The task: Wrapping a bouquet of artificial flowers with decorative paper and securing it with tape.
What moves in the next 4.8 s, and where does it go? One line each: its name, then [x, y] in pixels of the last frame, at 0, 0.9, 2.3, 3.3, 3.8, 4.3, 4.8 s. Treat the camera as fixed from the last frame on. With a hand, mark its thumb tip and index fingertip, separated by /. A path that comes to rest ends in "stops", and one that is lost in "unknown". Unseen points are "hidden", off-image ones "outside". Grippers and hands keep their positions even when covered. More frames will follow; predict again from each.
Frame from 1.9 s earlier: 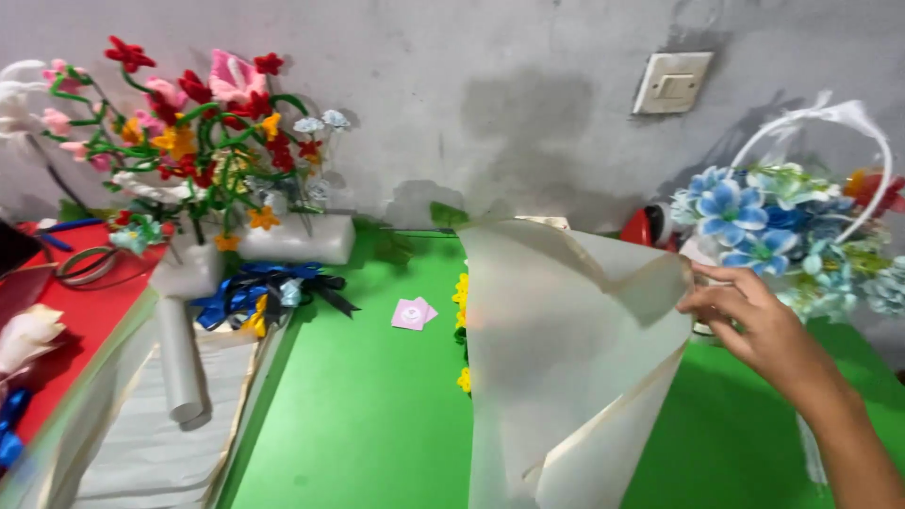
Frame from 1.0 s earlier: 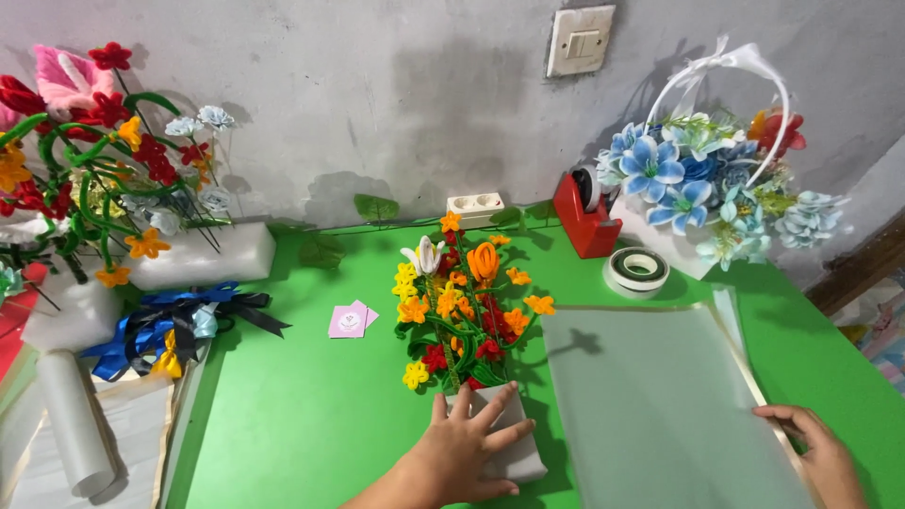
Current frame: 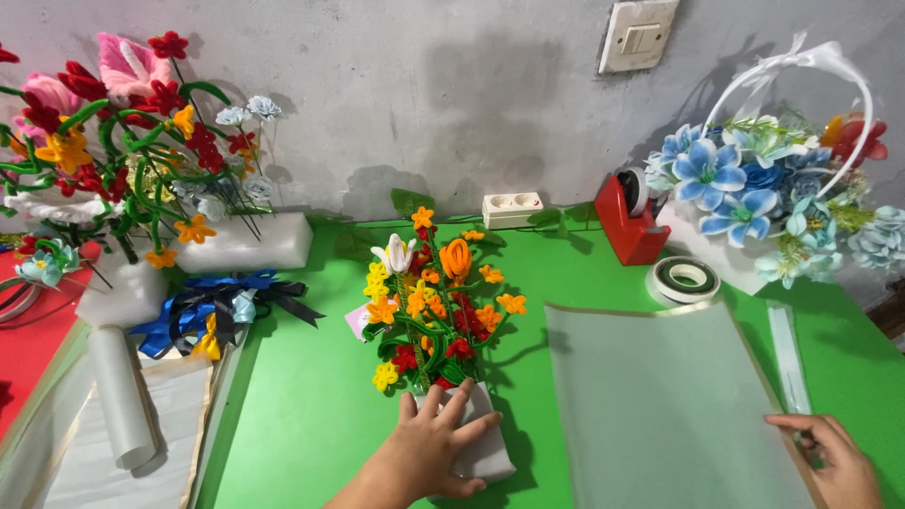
translucent gold-edged wrapping sheet: [672, 417] [603, 389] [596, 392] [594, 399] [591, 404] stops
left hand: [478, 491]/[495, 415] outside/[564, 493] outside outside outside outside outside
right hand: [777, 461]/[776, 422] [735, 441]/[747, 385] outside/[612, 489] outside outside outside outside

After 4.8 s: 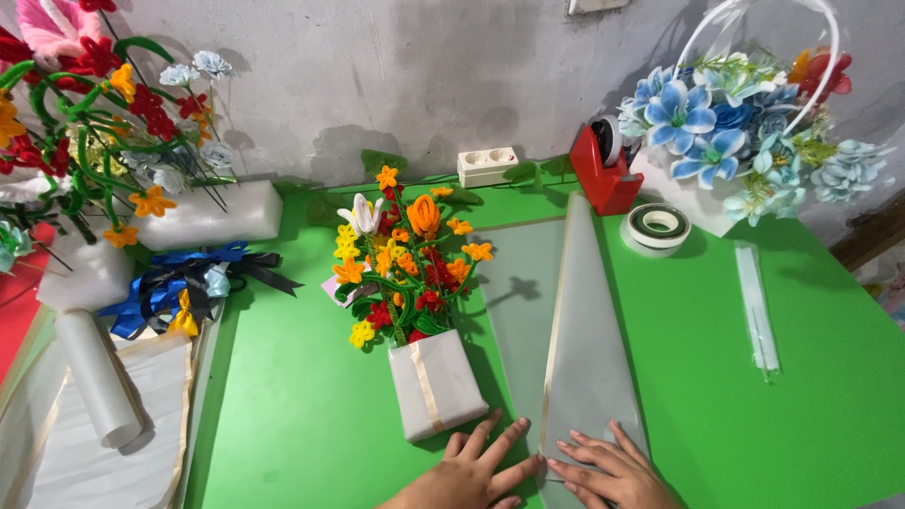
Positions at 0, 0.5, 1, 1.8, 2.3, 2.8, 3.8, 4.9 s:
translucent gold-edged wrapping sheet: [568, 353] [569, 353] [557, 348] [563, 346] [565, 344] [558, 336] [539, 338] [542, 339]
orange and yellow pipe-cleaner bouquet with wrapped base: [413, 300] [413, 300] [413, 300] [413, 300] [413, 300] [416, 301] [436, 299] [458, 340]
left hand: [519, 503]/[539, 460] [519, 502]/[539, 461] [519, 503]/[542, 463] [518, 504]/[540, 467] [491, 487]/[516, 444] [449, 447]/[440, 347] [456, 480]/[449, 398] [469, 507]/[493, 425]
right hand: [572, 486]/[553, 466] [571, 491]/[553, 466] [597, 459]/[575, 427] [584, 455]/[542, 433] [576, 458]/[540, 437] [569, 460]/[528, 434] [523, 426]/[503, 409] [525, 413]/[518, 403]

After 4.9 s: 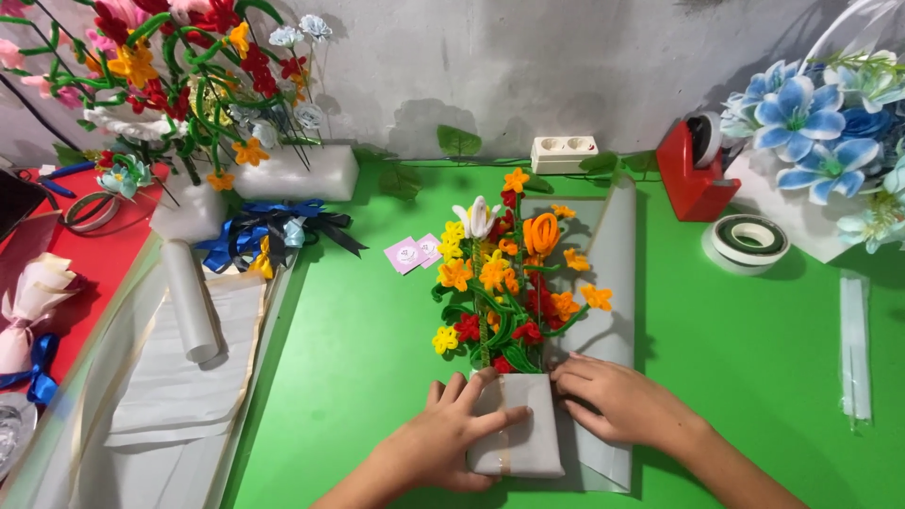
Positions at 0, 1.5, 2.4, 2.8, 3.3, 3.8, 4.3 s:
left hand: [491, 484]/[526, 412] [510, 504]/[541, 427] [505, 503]/[539, 426] [506, 501]/[538, 426] [504, 494]/[540, 423] [515, 499]/[544, 421] [520, 486]/[544, 422]
right hand: [561, 406]/[556, 396] [654, 419]/[611, 378] [575, 422]/[557, 419] [599, 421]/[579, 417] [605, 432]/[571, 423] [628, 426]/[586, 382] [626, 431]/[616, 386]

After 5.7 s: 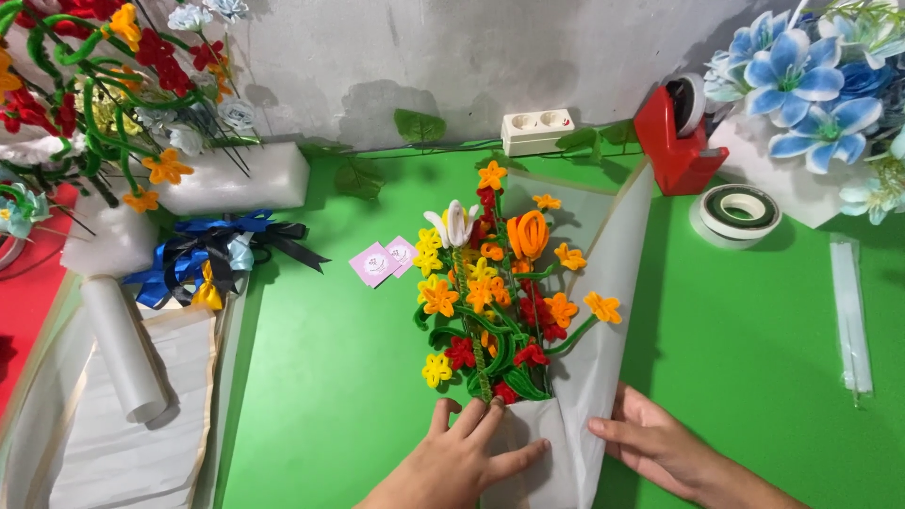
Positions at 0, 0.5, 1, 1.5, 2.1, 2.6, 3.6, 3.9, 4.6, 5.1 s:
left hand: [501, 480]/[543, 445] [502, 483]/[544, 447] [503, 486]/[546, 449] [495, 465]/[535, 452] [494, 460]/[540, 454] [500, 455]/[539, 463] [501, 483]/[540, 451] [498, 479]/[535, 454] [501, 481]/[536, 457] [502, 476]/[545, 471]
right hand: [594, 426]/[579, 382] [591, 374]/[585, 353] [613, 298]/[622, 264] [606, 283]/[629, 208] [555, 267]/[530, 219] [527, 225]/[517, 223] [562, 275]/[571, 284] [583, 279]/[579, 263] [587, 437]/[577, 380] [582, 427]/[571, 373]

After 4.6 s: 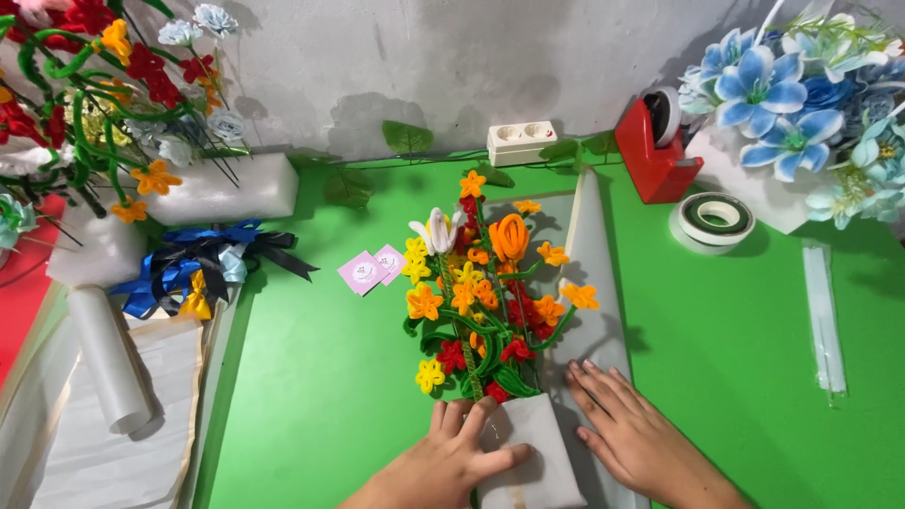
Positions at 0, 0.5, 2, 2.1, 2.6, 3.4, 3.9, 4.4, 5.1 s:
orange and yellow pipe-cleaner bouquet with wrapped base: [492, 336] [498, 346] [509, 349] stops
left hand: [492, 480]/[526, 455] [493, 475]/[535, 468] [504, 492]/[536, 476] [513, 494]/[548, 472] [520, 489]/[557, 465] [522, 485]/[559, 462] [523, 486]/[556, 466] [529, 487]/[557, 465] [518, 497]/[558, 467]
right hand: [576, 435]/[565, 379] [571, 425]/[560, 372] [569, 427]/[558, 373] [569, 427]/[558, 374] [631, 404]/[630, 349] [600, 470]/[637, 382] [580, 474]/[619, 389] [568, 508]/[606, 425] [580, 502]/[577, 455]

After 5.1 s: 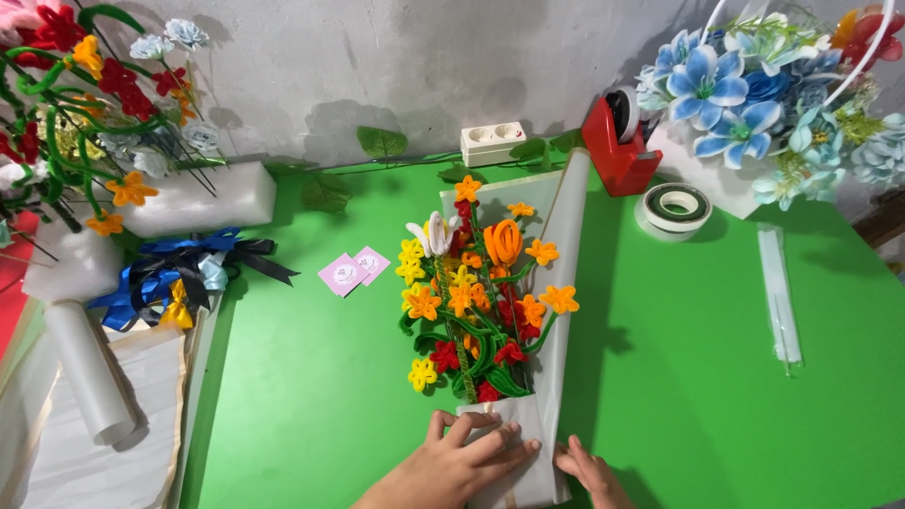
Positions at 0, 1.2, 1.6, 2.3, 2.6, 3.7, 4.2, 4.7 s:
translucent gold-edged wrapping sheet: [546, 336] [544, 336] [547, 335] [562, 339] [562, 339] [569, 336] stops
orange and yellow pipe-cleaner bouquet with wrapped base: [481, 338] [482, 339] [481, 337] [483, 336] [482, 337] [494, 332] stops
left hand: [497, 478]/[533, 447] [502, 478]/[520, 431] [500, 485]/[525, 453] [494, 469]/[521, 457] [497, 472]/[524, 459] outside/[541, 441] [518, 498]/[547, 447] outside/[547, 453]
right hand: [562, 485]/[558, 441] outside/[558, 447] [560, 501]/[578, 418] [585, 435]/[570, 397] [583, 436]/[566, 398] [582, 433]/[564, 392] stops

